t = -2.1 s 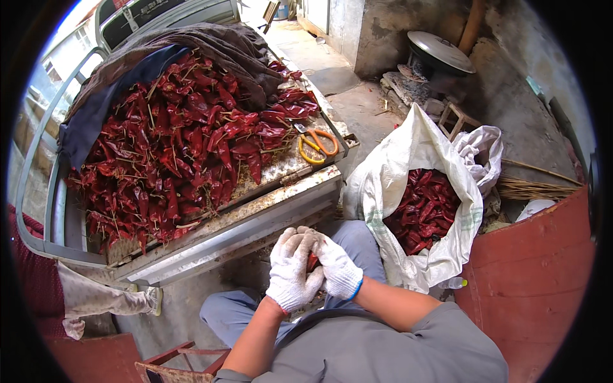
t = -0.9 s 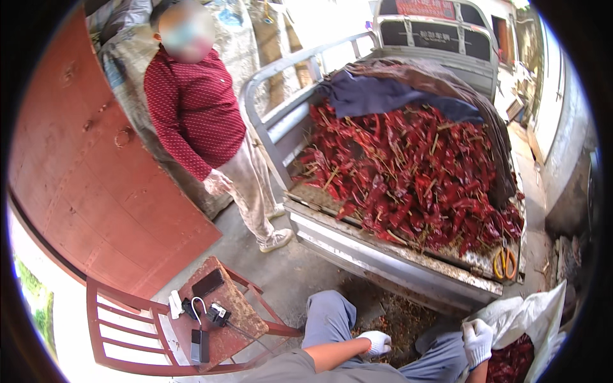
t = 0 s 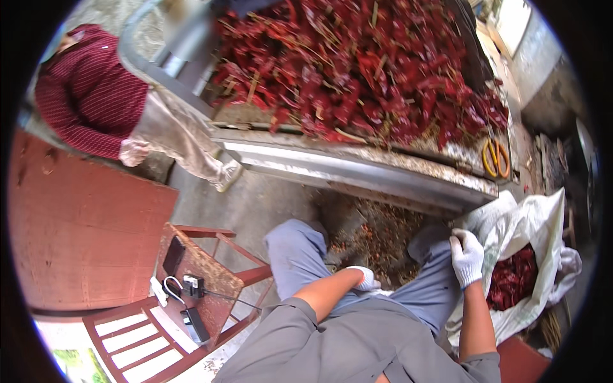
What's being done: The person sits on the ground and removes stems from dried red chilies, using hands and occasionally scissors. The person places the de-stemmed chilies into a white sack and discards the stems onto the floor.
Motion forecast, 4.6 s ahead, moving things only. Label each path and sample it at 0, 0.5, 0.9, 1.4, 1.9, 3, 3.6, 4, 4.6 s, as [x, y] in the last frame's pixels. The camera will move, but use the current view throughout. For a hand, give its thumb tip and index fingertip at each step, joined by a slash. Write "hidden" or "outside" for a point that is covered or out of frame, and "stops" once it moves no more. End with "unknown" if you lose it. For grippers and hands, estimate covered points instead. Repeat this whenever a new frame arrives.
folding stool with white seat: [379, 291] [367, 304] [379, 270] [371, 271] [358, 272] stops
dried red chili: hidden hidden hidden hidden [325, 138] [385, 242] [388, 255] [391, 250] [387, 245]
left hand: [379, 288]/[370, 285] [374, 306]/[358, 309] [378, 273]/[364, 272] [325, 156]/[317, 166] [327, 147]/[320, 159] [375, 237]/[375, 247] [358, 225]/[355, 244] [363, 239]/[365, 219] [375, 251]/[377, 240]
right hand: [455, 239]/[458, 234] [439, 244]/[443, 239] [445, 218]/[447, 215] [414, 269]/[438, 237] [389, 245]/[394, 233] [367, 257]/[378, 248] [372, 269]/[379, 260] [381, 260]/[381, 248] [384, 258]/[387, 245]

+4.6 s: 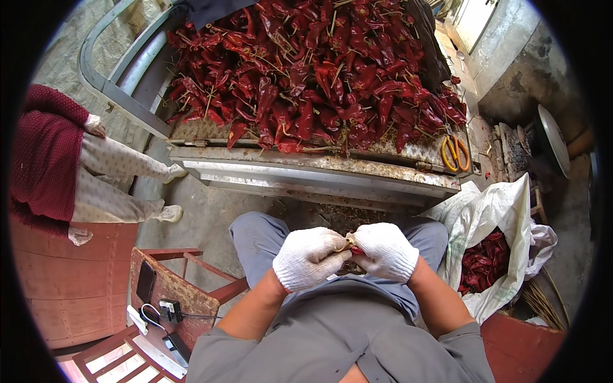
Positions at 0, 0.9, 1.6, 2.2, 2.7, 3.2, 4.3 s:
dried red chili: [355, 249] [362, 241] [366, 247] [496, 226] hidden hidden hidden
dried red chili: [306, 122] [306, 122] [306, 122] [306, 122] [313, 123] [361, 232] [405, 232]
left hand: [344, 256]/[345, 245] [344, 247]/[350, 230] [328, 233]/[321, 227] [304, 157]/[288, 145] [304, 148]/[299, 146] [355, 241]/[348, 231] [308, 199]/[305, 188]
right hand: [354, 261]/[355, 248] [357, 251]/[357, 238] [358, 256]/[355, 244] [501, 237]/[517, 225] [457, 236]/[469, 220] [367, 233]/[366, 223] [385, 235]/[385, 233]

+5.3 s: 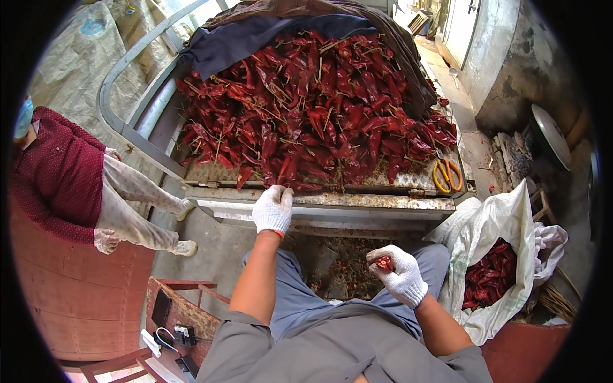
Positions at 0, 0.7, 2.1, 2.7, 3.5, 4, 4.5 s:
dried red chili: [384, 263] [367, 267] [495, 251] hidden hidden hidden hidden
dried red chili: [272, 182] [358, 262] [486, 255] hidden hidden hidden hidden
dried red chili: [306, 187] [306, 187] [306, 187] [312, 214] [356, 262] [356, 268] [376, 271]
left hand: [289, 190]/[285, 193] [347, 269]/[346, 258] [297, 198]/[297, 182] [311, 213]/[315, 205] [346, 262]/[348, 256] [337, 254]/[334, 240] [290, 191]/[279, 189]
right hand: [371, 270]/[372, 260] [354, 273]/[351, 256] [492, 251]/[501, 237] outside/[335, 372] [347, 277]/[348, 260] [346, 277]/[348, 269] [366, 276]/[366, 272]

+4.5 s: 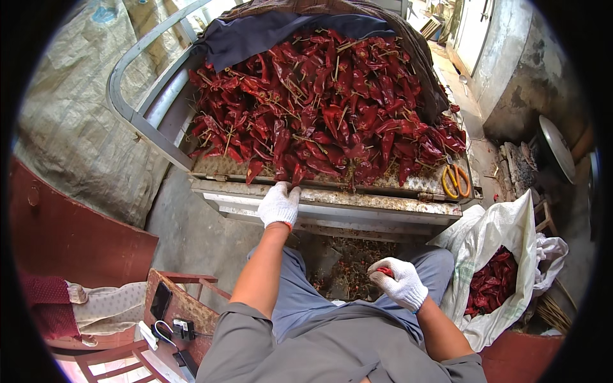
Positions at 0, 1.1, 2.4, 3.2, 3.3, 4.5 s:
dried red chili: [384, 272] [483, 246] hidden hidden hidden hidden
dried red chili: [297, 175] [494, 256] hidden hidden hidden hidden
dried red chili: [281, 172] hidden [360, 276] [373, 270] [374, 271] [373, 247]
left hand: [298, 188]/[287, 187] [283, 195]/[278, 191] [351, 272]/[353, 281] [286, 192]/[277, 180] [287, 184]/[274, 174] [348, 250]/[348, 238]
right hand: [372, 278]/[372, 274] [488, 260]/[502, 245] [348, 292]/[355, 277] [359, 276]/[362, 267] [360, 277]/[363, 268] [356, 257]/[360, 244]

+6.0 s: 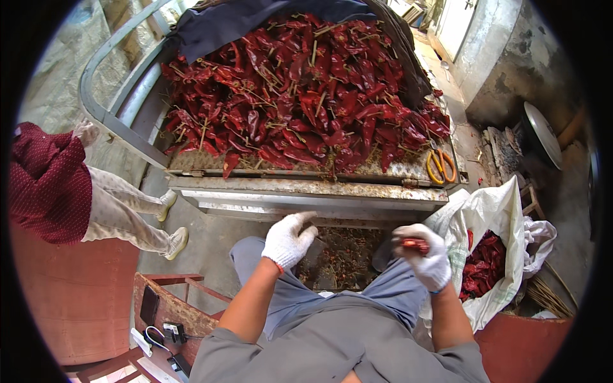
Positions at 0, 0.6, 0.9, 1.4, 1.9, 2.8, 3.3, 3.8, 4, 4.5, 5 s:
dried red chili: [275, 157] [275, 157] [273, 167] [269, 162] [302, 209] [322, 254] [373, 198] [400, 179] [426, 182] [422, 183] [358, 169]
left hand: [312, 229]/[311, 215] [254, 156]/[254, 139] [262, 161]/[263, 146] [285, 184]/[279, 178] [305, 211]/[309, 206] [290, 218]/[293, 224] [290, 238]/[289, 235] [323, 281]/[319, 272] [331, 283]/[326, 277] [327, 276]/[324, 279] [318, 249]/[322, 242]
right hand: [403, 251]/[403, 235] [464, 242]/[471, 230] [421, 239]/[424, 226] [330, 215]/[331, 207] [310, 225]/[312, 218] [319, 259]/[325, 252] [370, 208]/[371, 202] [389, 186]/[387, 176] [405, 186]/[406, 177] [399, 186]/[402, 180] [360, 182]/[361, 172]

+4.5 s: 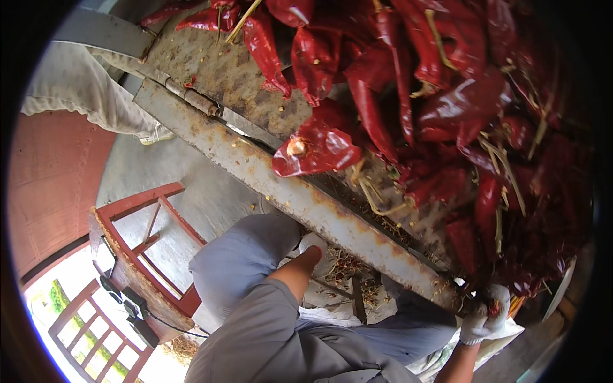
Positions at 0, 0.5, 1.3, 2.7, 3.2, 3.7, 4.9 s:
dried red chili: [493, 308] [476, 275] [401, 348] [459, 343] hidden hidden hidden
thin curved red chili: hidden hidden [377, 374] [454, 350] hidden hidden hidden
dried red chili: hidden hidden hidden hidden hidden [490, 234] [409, 336]
left hand: [326, 242]/[321, 239] [350, 266]/[358, 254] [372, 356]/[374, 350] [398, 314]/[409, 304] [512, 246]/[515, 227] [484, 245]/[514, 209] [405, 366]/[420, 360]
right hand: [482, 306]/[487, 294] [466, 288]/[479, 284] [384, 366]/[391, 355] [454, 352]/[464, 349] outside outside [404, 357]/[413, 346]

